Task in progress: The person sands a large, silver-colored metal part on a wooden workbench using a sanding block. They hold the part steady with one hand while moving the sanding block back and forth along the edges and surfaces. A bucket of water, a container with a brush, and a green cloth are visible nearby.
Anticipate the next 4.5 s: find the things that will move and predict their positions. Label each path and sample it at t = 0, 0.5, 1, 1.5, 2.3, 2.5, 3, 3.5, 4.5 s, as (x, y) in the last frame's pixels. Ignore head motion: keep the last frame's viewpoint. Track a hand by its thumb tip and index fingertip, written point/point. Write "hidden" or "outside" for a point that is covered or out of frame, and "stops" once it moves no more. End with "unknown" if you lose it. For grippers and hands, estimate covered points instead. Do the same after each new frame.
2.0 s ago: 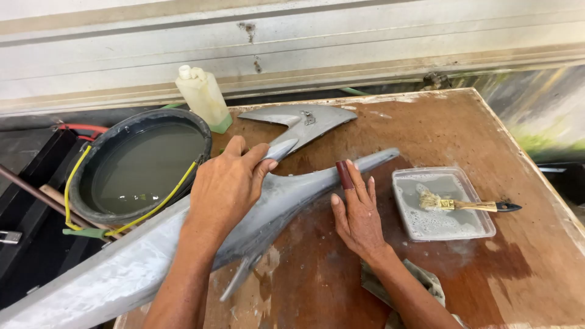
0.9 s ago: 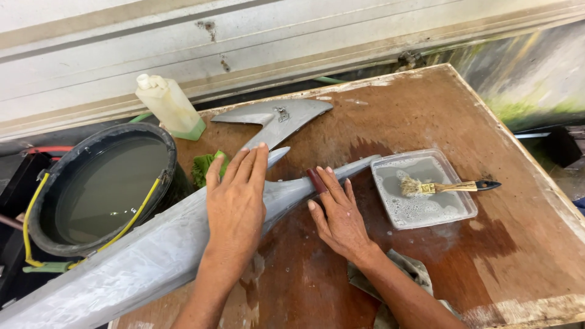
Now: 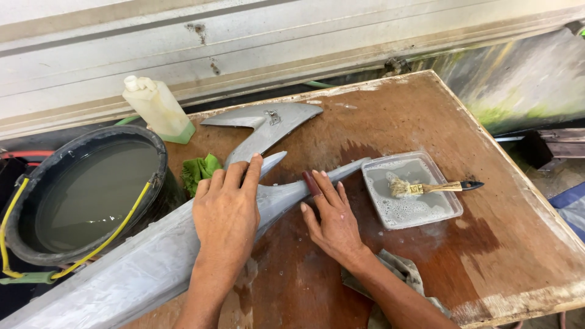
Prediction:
large silver-gray fairing panel: (169, 251) (172, 249) (177, 241) (179, 235) (178, 239) (178, 242) (175, 246) (170, 232) (181, 212)
small maroon sanding block: (311, 183) (315, 180) (308, 185) (326, 176) (381, 180) (380, 184) (386, 186) (379, 180) (381, 179)
left hand: (246, 181)/(259, 156) (251, 178)/(259, 156) (248, 180)/(253, 151) (246, 176)/(251, 150) (244, 179)/(251, 151) (246, 182)/(252, 153) (244, 178)/(257, 154) (239, 171)/(250, 146) (296, 182)/(300, 154)
right hand: (303, 206)/(308, 191) (309, 205)/(311, 176) (305, 210)/(306, 180) (318, 199)/(324, 169) (384, 198)/(381, 175) (386, 203)/(382, 184) (383, 203)/(385, 193) (374, 198)/(379, 191) (376, 197)/(380, 188)

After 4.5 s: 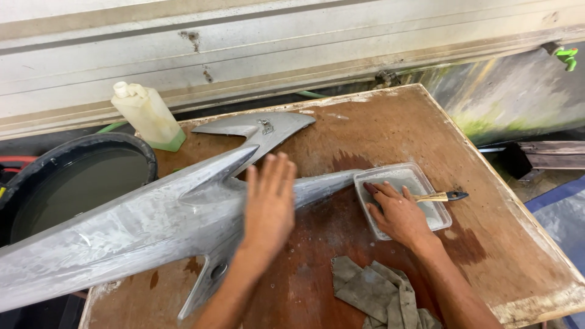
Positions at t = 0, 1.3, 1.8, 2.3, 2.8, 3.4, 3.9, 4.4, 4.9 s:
small maroon sanding block: (371, 188) (245, 188) (293, 178) (343, 179) (376, 185) (301, 179) (332, 174) (337, 171) (337, 171)
left hand: (287, 192)/(292, 164) (229, 206)/(234, 173) (268, 204)/(257, 183) (330, 202)/(326, 179) (363, 212)/(356, 196) (283, 206)/(267, 179) (319, 197)/(313, 170) (302, 197)/(294, 173) (281, 203)/(265, 175)
right hand: (367, 206)/(370, 198) (251, 210)/(253, 208) (293, 193)/(289, 182) (345, 193)/(345, 194) (371, 200)/(374, 199) (299, 199)/(300, 188) (329, 191)/(331, 183) (333, 190)/(336, 180) (329, 191)/(336, 179)

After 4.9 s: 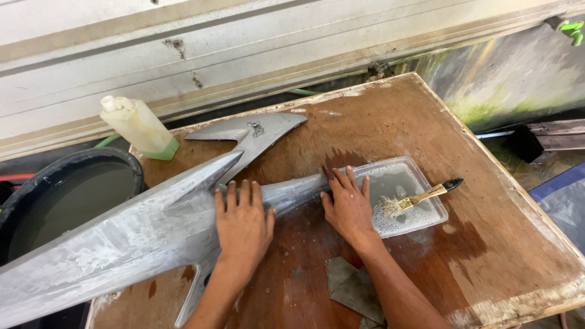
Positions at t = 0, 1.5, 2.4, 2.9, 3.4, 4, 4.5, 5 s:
large silver-gray fairing panel: (160, 228) (144, 248) (125, 286) (122, 294) (123, 292) (125, 292) (131, 284) (132, 281)
small maroon sanding block: (329, 175) (284, 197) (250, 219) (228, 226) (230, 221) (245, 212) (244, 217) (244, 217)
left hand: (273, 211)/(254, 183) (208, 191)/(200, 165) (213, 212)/(211, 181) (210, 213)/(212, 183) (214, 213)/(213, 185) (215, 211)/(214, 184) (213, 211)/(213, 181) (209, 215)/(211, 181)
right hand: (322, 196)/(329, 182) (280, 219)/(284, 207) (245, 250)/(247, 216) (227, 252)/(225, 219) (227, 249)/(228, 211) (241, 239)/(245, 205) stops

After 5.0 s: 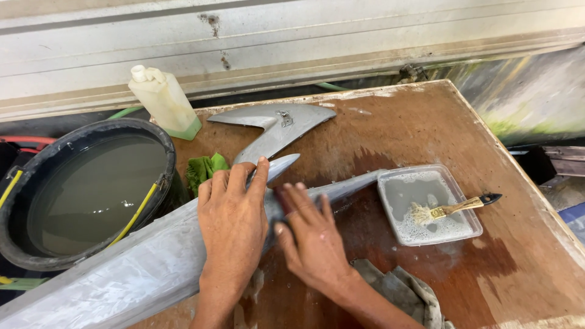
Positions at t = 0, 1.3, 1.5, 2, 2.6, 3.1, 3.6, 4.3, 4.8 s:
small maroon sanding block: (283, 200) (309, 191) (278, 202) (298, 201) (331, 190) (300, 202) (309, 199) (289, 209) (285, 216)
right hand: (280, 226)/(283, 192) (301, 216)/(307, 193) (275, 233)/(276, 194) (293, 231)/(295, 192) (321, 211)/(329, 188) (295, 229)/(299, 193) (298, 228)/(308, 192) (282, 237)/(288, 206) (283, 243)/(281, 211)

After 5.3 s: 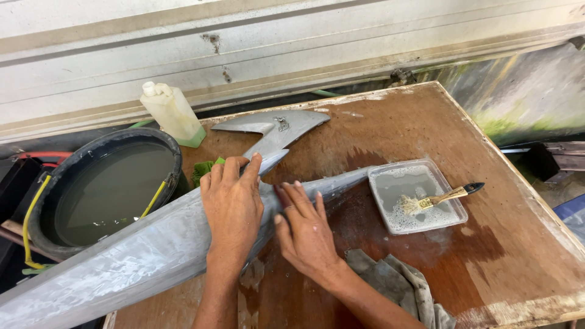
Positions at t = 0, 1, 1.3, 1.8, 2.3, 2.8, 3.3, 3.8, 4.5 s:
large silver-gray fairing panel: (176, 239) (181, 237) (183, 236) (185, 235) (188, 231) (188, 229) (188, 230) (186, 234) (179, 238)
small maroon sanding block: (282, 196) (308, 185) (320, 183) (318, 185) (339, 179) (331, 181) (343, 176) (317, 190) (298, 200)
right hand: (281, 219)/(281, 190) (304, 203)/(304, 187) (313, 202)/(315, 182) (314, 208)/(318, 177) (331, 201)/(337, 188) (324, 205)/(328, 176) (337, 198)/(344, 174) (312, 214)/(315, 186) (291, 227)/(297, 194)

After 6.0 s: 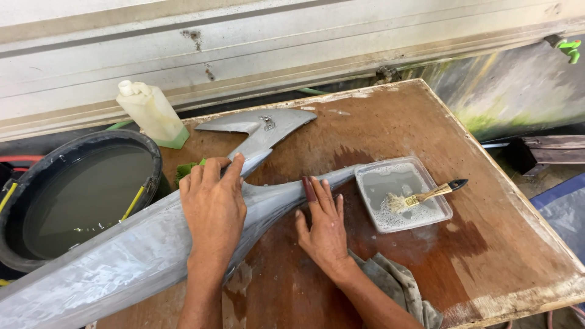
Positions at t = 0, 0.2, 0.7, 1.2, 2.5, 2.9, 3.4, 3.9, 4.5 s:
small maroon sanding block: (309, 189) (310, 188) (329, 181) (319, 184) (311, 186) (299, 188) (295, 189) (290, 189) (320, 181)
right hand: (299, 215)/(306, 181) (301, 211)/(307, 179) (316, 206)/(327, 174) (311, 209)/(316, 181) (308, 207)/(308, 200) (298, 209)/(295, 195) (291, 211)/(291, 188) (291, 213)/(287, 193) (316, 203)/(315, 189)

